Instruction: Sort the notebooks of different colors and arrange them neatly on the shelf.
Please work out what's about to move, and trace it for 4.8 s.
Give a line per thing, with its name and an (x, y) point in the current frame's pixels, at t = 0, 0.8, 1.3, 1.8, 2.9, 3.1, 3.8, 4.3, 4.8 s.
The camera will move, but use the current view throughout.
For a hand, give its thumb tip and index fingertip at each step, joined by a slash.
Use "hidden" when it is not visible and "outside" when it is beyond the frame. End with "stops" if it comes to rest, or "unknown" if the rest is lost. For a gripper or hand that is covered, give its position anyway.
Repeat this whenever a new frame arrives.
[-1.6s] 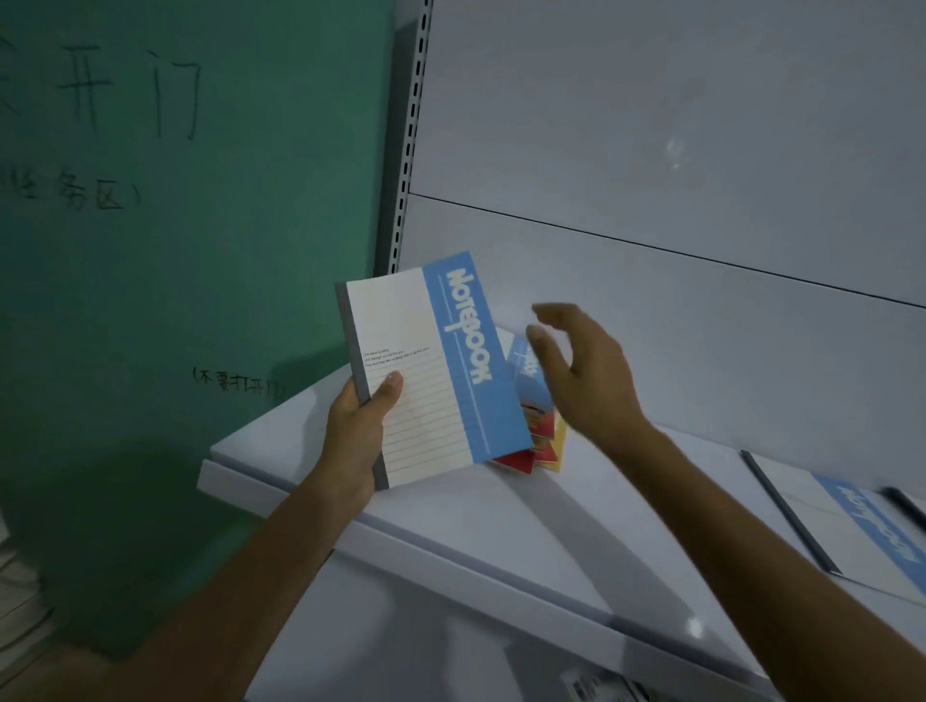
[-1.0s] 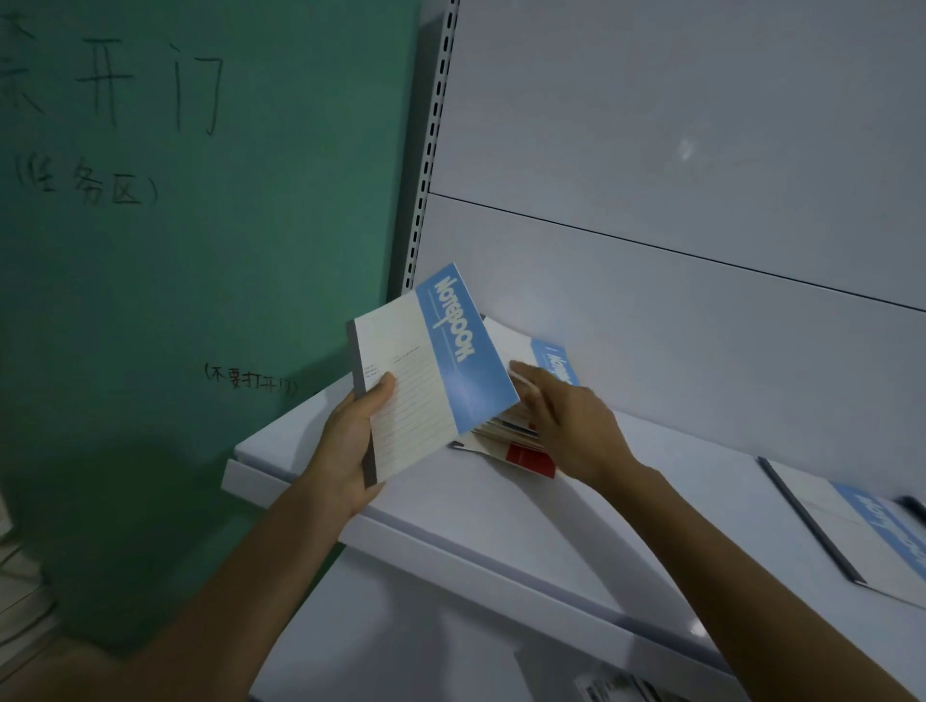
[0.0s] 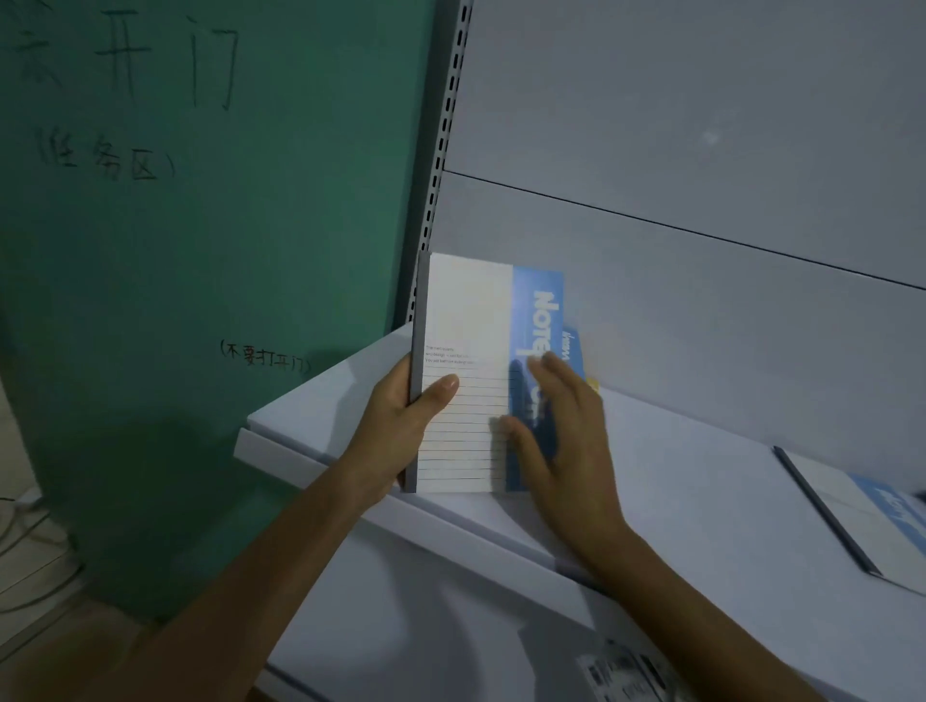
blue and white notebook: (489, 373) outside outside outside (857, 521) (855, 518) (845, 511) (859, 507) (859, 507)
blue and white notebook: (573, 349) (573, 349) (573, 349) (573, 349) (573, 349) (573, 349) (573, 349) (573, 349) (519, 339)
left hand: (455, 373)/(458, 348) outside outside outside outside/(914, 539) outside/(915, 552) outside/(925, 522) (699, 469)/(664, 439) (492, 412)/(492, 411)
right hand: (505, 410)/(525, 360) outside outside outside outside outside outside (717, 422)/(704, 381) (478, 371)/(504, 314)

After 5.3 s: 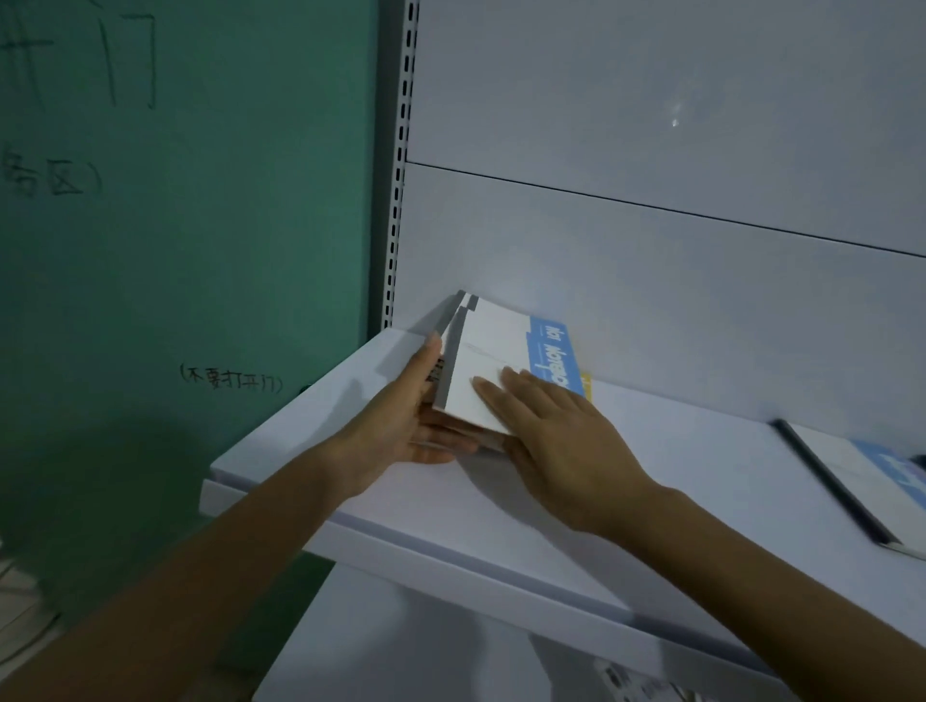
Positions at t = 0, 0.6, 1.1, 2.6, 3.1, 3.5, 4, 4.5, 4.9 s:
blue and white notebook: (506, 369) (425, 343) (357, 400) (494, 302) (727, 405) hidden hidden hidden hidden
blue and white notebook: hidden (516, 334) (509, 351) (569, 349) (770, 448) (902, 495) (838, 491) (865, 518) (841, 502)
left hand: (440, 338)/(487, 396) (368, 335)/(383, 320) (317, 368)/(334, 356) (508, 403)/(514, 357) (757, 447)/(761, 413) (890, 469)/(876, 422) (853, 476)/(828, 452) outside/(888, 472) outside/(901, 502)
right hand: (503, 434)/(487, 387) (511, 342)/(515, 303) (494, 397)/(484, 350) (627, 427)/(604, 420) (878, 489)/(856, 487) outside outside outside outside

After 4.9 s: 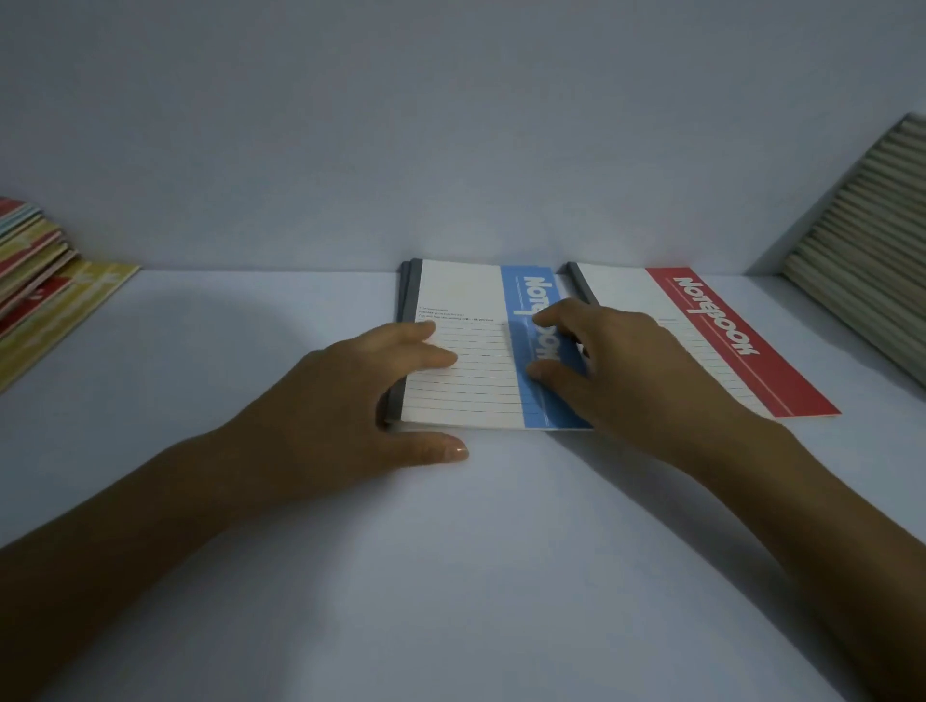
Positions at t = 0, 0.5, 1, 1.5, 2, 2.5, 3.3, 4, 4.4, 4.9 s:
blue and white notebook: (489, 344) (489, 337) (482, 336) (481, 332) (472, 311) stops
left hand: (470, 448)/(458, 349) (453, 429)/(444, 353) (453, 430)/(439, 355) (458, 431)/(438, 362) (65, 365)/(102, 350) outside outside outside outside outside
right hand: (525, 350)/(529, 301) (531, 341)/(536, 302) (515, 423)/(503, 334) (504, 378)/(514, 356) (185, 310)/(182, 287) outside outside outside outside unknown

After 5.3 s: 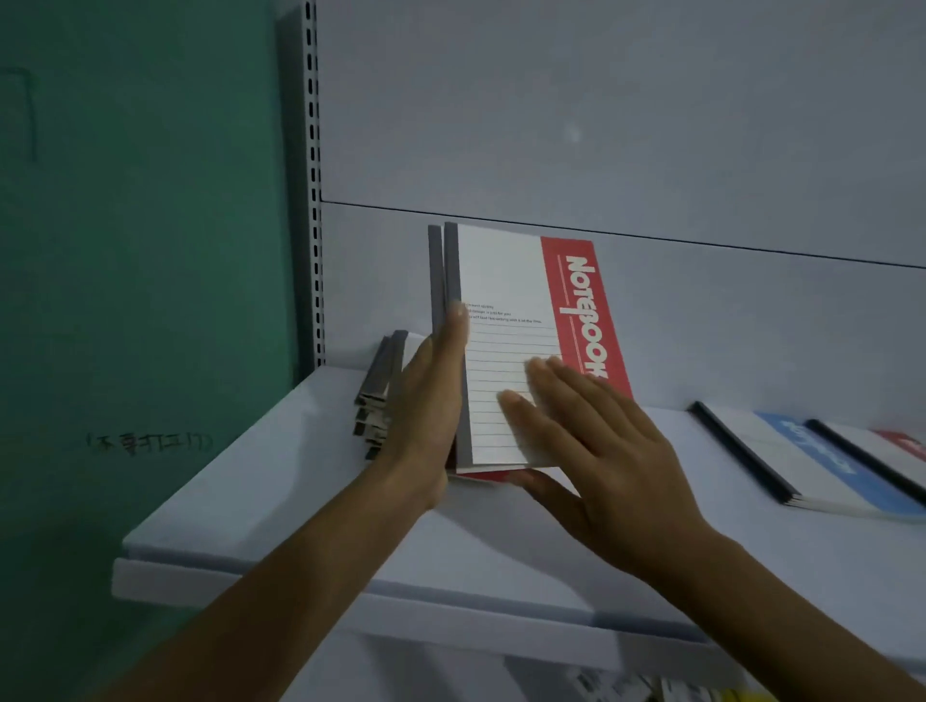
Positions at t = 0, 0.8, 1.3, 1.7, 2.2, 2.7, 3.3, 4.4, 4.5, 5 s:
red and white notebook: (437, 282) (627, 333) (750, 314) (893, 509) hidden hidden hidden hidden hidden hidden
red and white notebook: (532, 344) (757, 389) (900, 398) outside (916, 483) (920, 487) (905, 483) (883, 468) (885, 464) (865, 447)
left hand: (468, 308)/(493, 308) (748, 376)/(719, 347) (876, 356)/(891, 358) outside outside outside outside outside outside (715, 481)/(694, 463)
right hand: (509, 467)/(514, 387) (765, 486)/(751, 426) outside outside outside outside outside outside outside (748, 408)/(729, 400)

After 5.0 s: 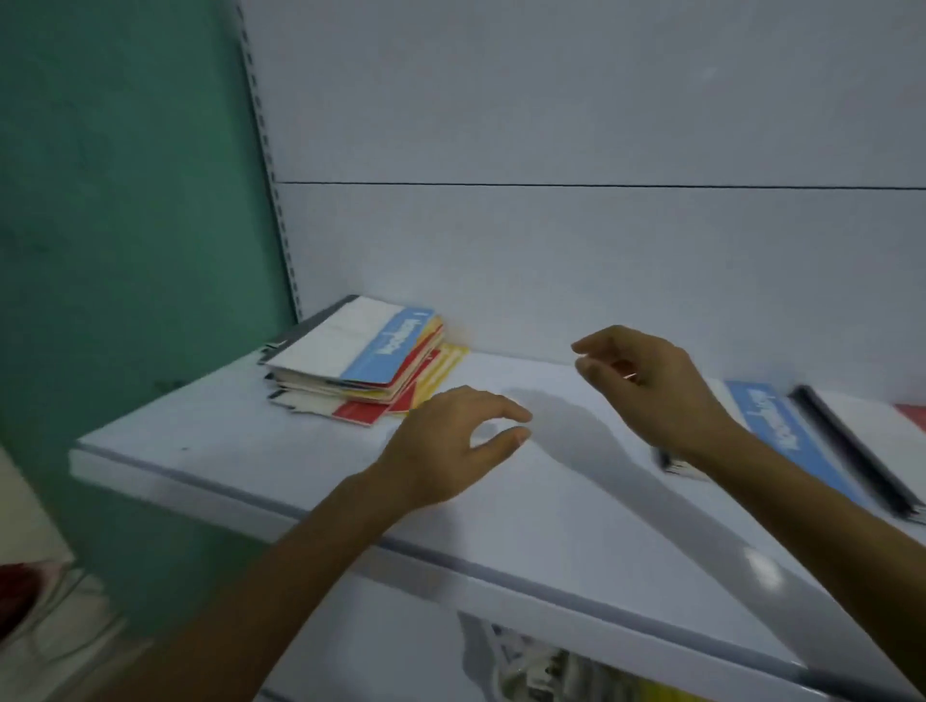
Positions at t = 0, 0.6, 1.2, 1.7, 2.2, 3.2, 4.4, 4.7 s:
blue and white notebook: (352, 340) (431, 343) (463, 360) (369, 328) (363, 330) (451, 273) hidden hidden
blue and white notebook: hidden hidden hidden (308, 327) (296, 304) (291, 311) outside outside
left hand: (526, 430)/(530, 414) (252, 379)/(277, 388) (268, 367)/(289, 349) (198, 339)/(209, 335) (186, 339)/(198, 336) (233, 356)/(259, 336) outside (817, 542)/(812, 465)
right hand: (583, 359)/(572, 352) (275, 363)/(323, 333) (275, 427)/(303, 368) (269, 389)/(321, 331) (326, 336)/(333, 329) (337, 355)/(406, 327) outside outside

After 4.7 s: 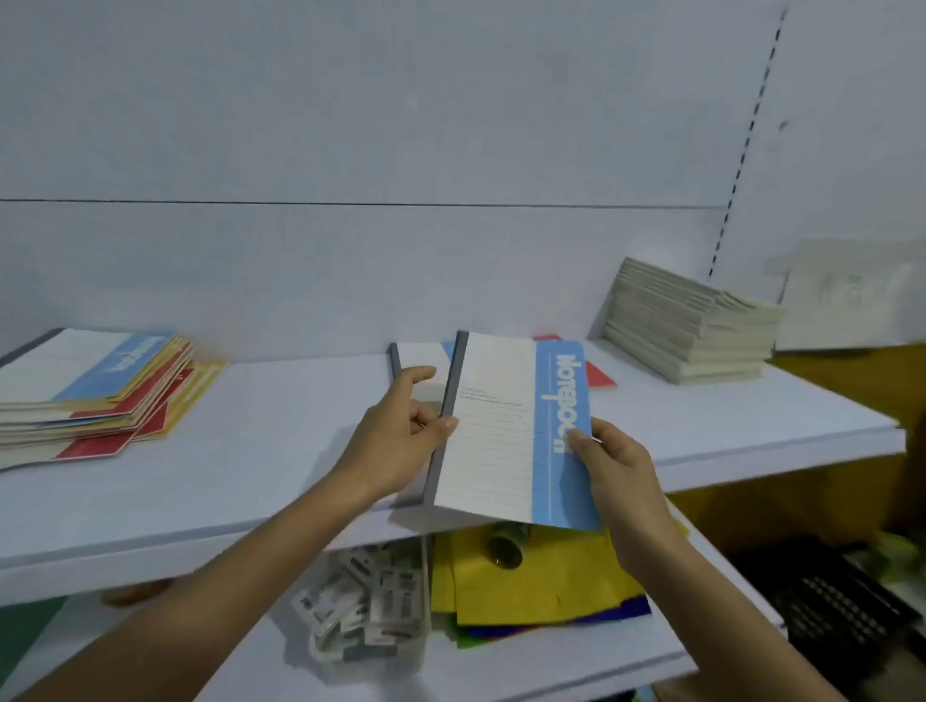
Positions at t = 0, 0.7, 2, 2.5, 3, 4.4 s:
blue and white notebook: (514, 430) (461, 376) (438, 377) (436, 372) stops
left hand: (455, 412)/(449, 371) (413, 358)/(410, 368) (430, 402)/(414, 380) (427, 404)/(402, 390) (353, 429)/(319, 412) outside
right hand: (573, 425)/(557, 425) (479, 350)/(491, 359) (464, 395)/(466, 375) (464, 394)/(473, 375) (377, 437)/(366, 407) outside

